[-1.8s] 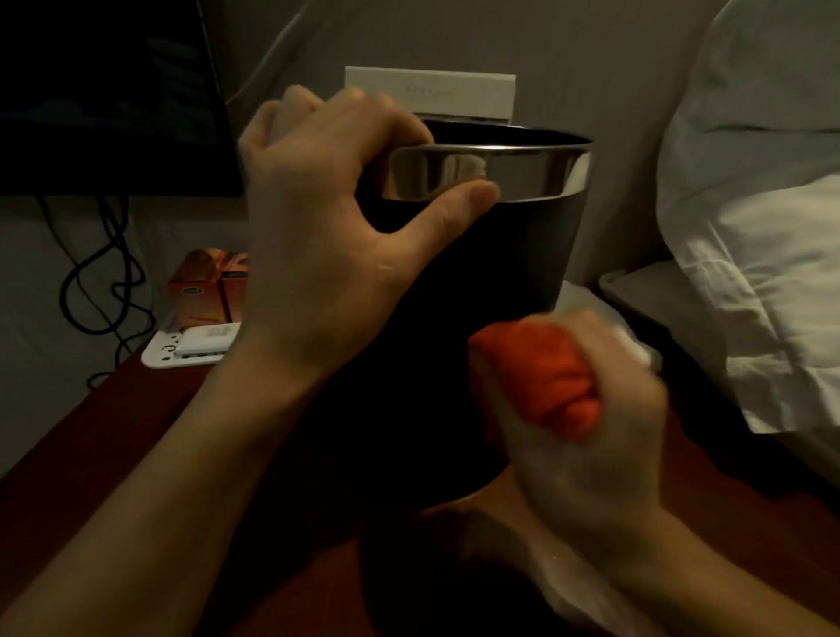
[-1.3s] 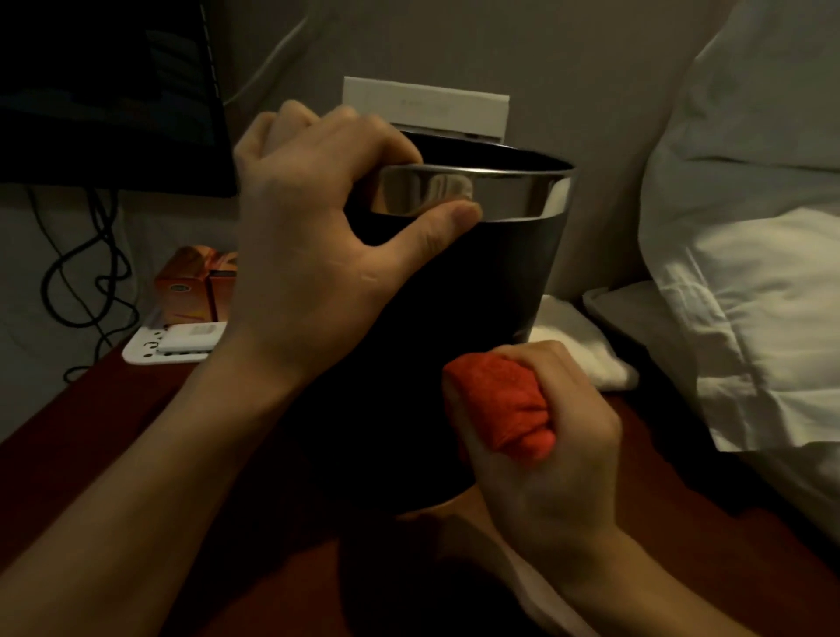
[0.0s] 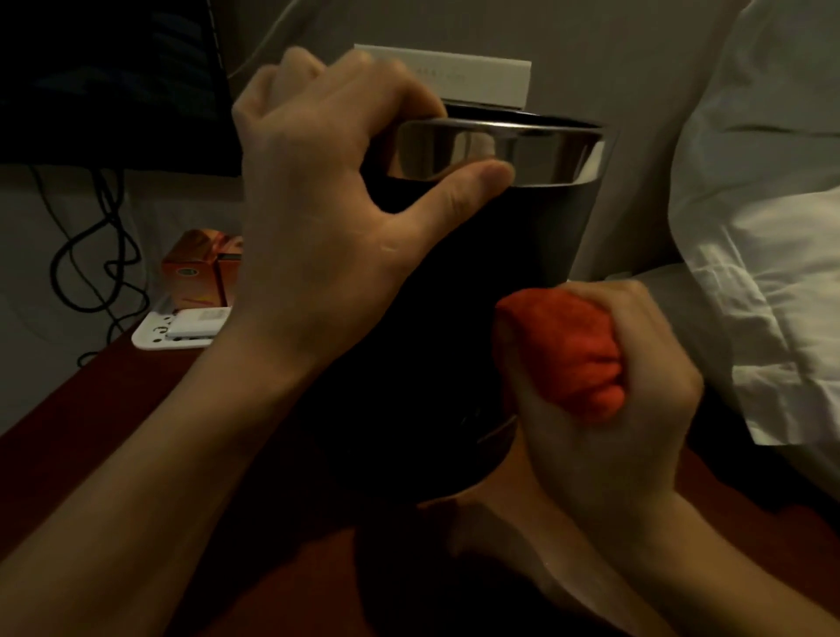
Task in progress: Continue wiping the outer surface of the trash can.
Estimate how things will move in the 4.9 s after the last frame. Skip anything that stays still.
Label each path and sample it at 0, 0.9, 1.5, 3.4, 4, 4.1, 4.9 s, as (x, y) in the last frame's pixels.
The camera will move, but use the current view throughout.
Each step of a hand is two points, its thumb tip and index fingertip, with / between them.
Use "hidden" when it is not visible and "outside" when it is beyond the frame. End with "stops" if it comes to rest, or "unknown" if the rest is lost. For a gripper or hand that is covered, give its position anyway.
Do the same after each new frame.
black trash can with chrome rim: (433, 296) (419, 289) (427, 305) (323, 267) (320, 295) (325, 293) (306, 302)
red cloth: (562, 352) (512, 431) (562, 445) (538, 361) (536, 357) (474, 435) (456, 443)
left hand: (522, 145)/(445, 117) (512, 165)/(459, 123) (516, 139)/(443, 160) (402, 112)/(338, 151) (409, 121)/(330, 135) (403, 123)/(323, 137) (404, 123)/(336, 142)
right hand: (511, 337)/(536, 325) (467, 397)/(492, 381) (499, 407)/(540, 388) (473, 332)/(506, 309) (481, 334)/(517, 317) (439, 405)/(463, 368) (420, 415)/(433, 372)

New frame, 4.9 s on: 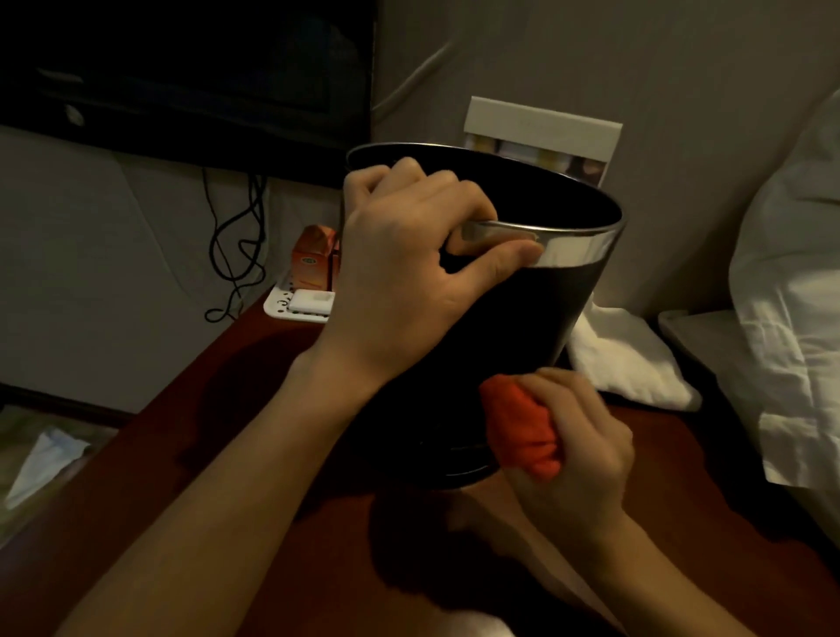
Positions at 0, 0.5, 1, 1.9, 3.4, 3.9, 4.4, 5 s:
black trash can with chrome rim: (462, 322) (452, 316) (449, 314) (451, 313) (443, 306) (458, 304) (445, 305) (436, 306)
red cloth: (522, 424) (457, 464) (471, 434) (607, 360) hidden (522, 385) (440, 441) (461, 426)
left hand: (541, 233)/(495, 233) (546, 224)/(494, 223) (533, 225)/(491, 228) (482, 217)/(446, 212) (464, 196)/(450, 217) stops
right hand: (499, 401)/(514, 373) (456, 429)/(457, 415) (472, 407)/(471, 385) (568, 343)/(600, 321) unknown

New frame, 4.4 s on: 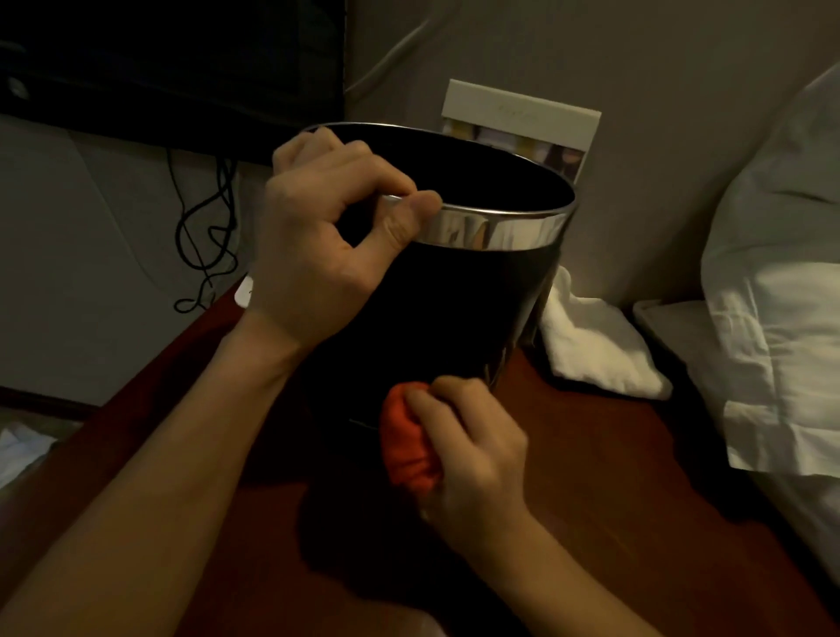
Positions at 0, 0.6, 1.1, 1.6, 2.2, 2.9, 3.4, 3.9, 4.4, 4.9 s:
black trash can with chrome rim: (413, 299) (403, 301) (412, 297) (419, 299) (427, 298) (429, 291) stops
red cloth: (411, 437) (433, 421) (421, 446) (515, 365) (455, 413) (465, 387) (465, 397) (436, 427) (464, 401) (443, 431)
left hand: (426, 181)/(412, 206) (431, 182)/(415, 202) (435, 180)/(414, 206) (418, 173)/(402, 208) (460, 209)/(429, 202) (459, 210)/(433, 208) (457, 211)/(428, 211) (460, 209)/(436, 205) stops
right hand: (416, 400)/(418, 382) (427, 402)/(435, 369) (424, 413)/(426, 394) (476, 358)/(499, 317) (436, 406)/(458, 356) (450, 363)/(466, 330) (456, 371)/(461, 337) (430, 381)/(430, 364) (459, 377)/(461, 344) (445, 389)/(442, 368)

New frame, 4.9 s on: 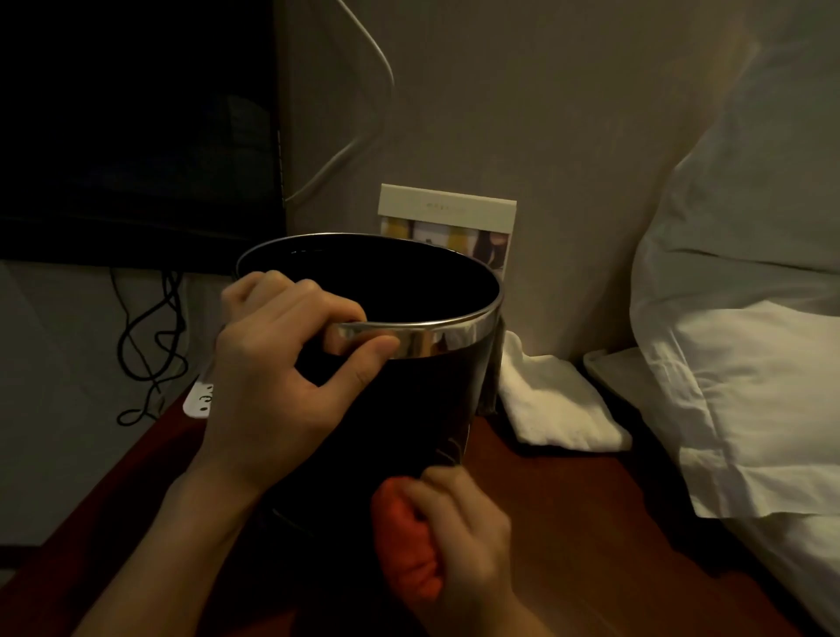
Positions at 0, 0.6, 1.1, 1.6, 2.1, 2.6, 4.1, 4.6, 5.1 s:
red cloth: (407, 541) (452, 490) (446, 491) (440, 507) (416, 501) (410, 511) (458, 482) (383, 555) (411, 542)
left hand: (392, 331)/(367, 324) (389, 326)/(365, 323) (439, 357)/(412, 326) (391, 327)/(364, 320) (389, 325)/(357, 321) (390, 326)/(359, 319) (397, 332)/(377, 318) stops
right hand: (404, 493)/(399, 469) (422, 480)/(437, 439) (425, 481)/(430, 438) (408, 487)/(425, 466) (404, 480)/(413, 452) (396, 493)/(403, 452) (426, 475)/(444, 434) (381, 514)/(382, 487) (393, 517)/(399, 480)

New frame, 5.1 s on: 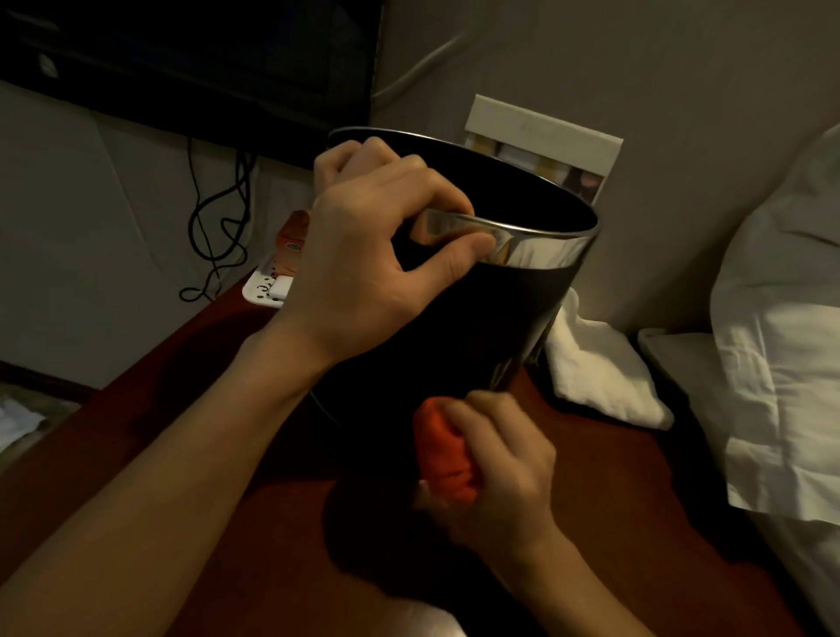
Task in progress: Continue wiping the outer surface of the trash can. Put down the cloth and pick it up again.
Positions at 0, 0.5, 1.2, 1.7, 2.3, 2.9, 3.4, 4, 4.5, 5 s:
red cloth: (446, 450) (513, 430) (523, 392) (498, 405) (529, 382) (529, 451) (601, 588) (558, 631) outside outside
left hand: (491, 227)/(465, 214) (459, 176)/(440, 204) (505, 229)/(478, 214) (499, 229)/(479, 216) (500, 230)/(477, 215) (521, 276)/(515, 217) (586, 628)/(611, 538) (476, 546)/(516, 537) outside/(556, 574) outside
right hand: (432, 425)/(446, 392) (477, 406)/(501, 369) (497, 381)/(521, 353) (476, 386)/(497, 362) (496, 363)/(512, 358) (509, 393)/(492, 409) (611, 580)/(567, 547) (622, 600)/(622, 626) outside/(597, 601) outside

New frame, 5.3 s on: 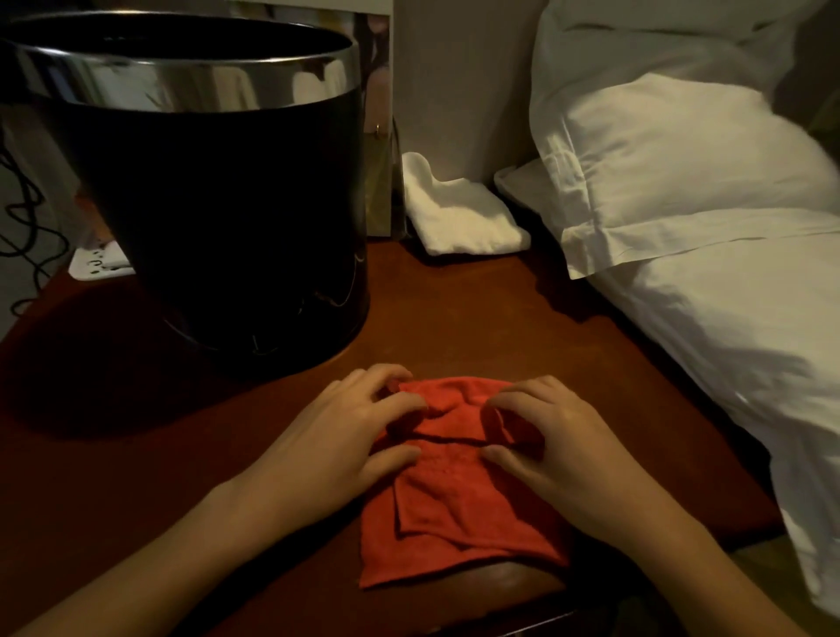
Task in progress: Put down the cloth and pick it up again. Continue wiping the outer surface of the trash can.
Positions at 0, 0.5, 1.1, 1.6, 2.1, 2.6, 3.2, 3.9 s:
red cloth: (459, 479) (462, 483) (461, 425) (456, 400) (451, 400) (453, 353) (433, 303) (438, 273)
left hand: (429, 453)/(433, 405) (404, 396)/(421, 398) (435, 364)/(414, 342) (428, 396)/(434, 365) (444, 438)/(454, 381) (435, 313)/(445, 311) (421, 277)/(428, 247) (247, 127)/(185, 31)
right hand: (477, 450)/(478, 405) (497, 409)/(496, 403) (486, 374)/(510, 362) (495, 409)/(494, 381) (453, 393)/(455, 362) (454, 328)/(465, 329) (419, 265)/(432, 242) (410, 253)/(411, 239)

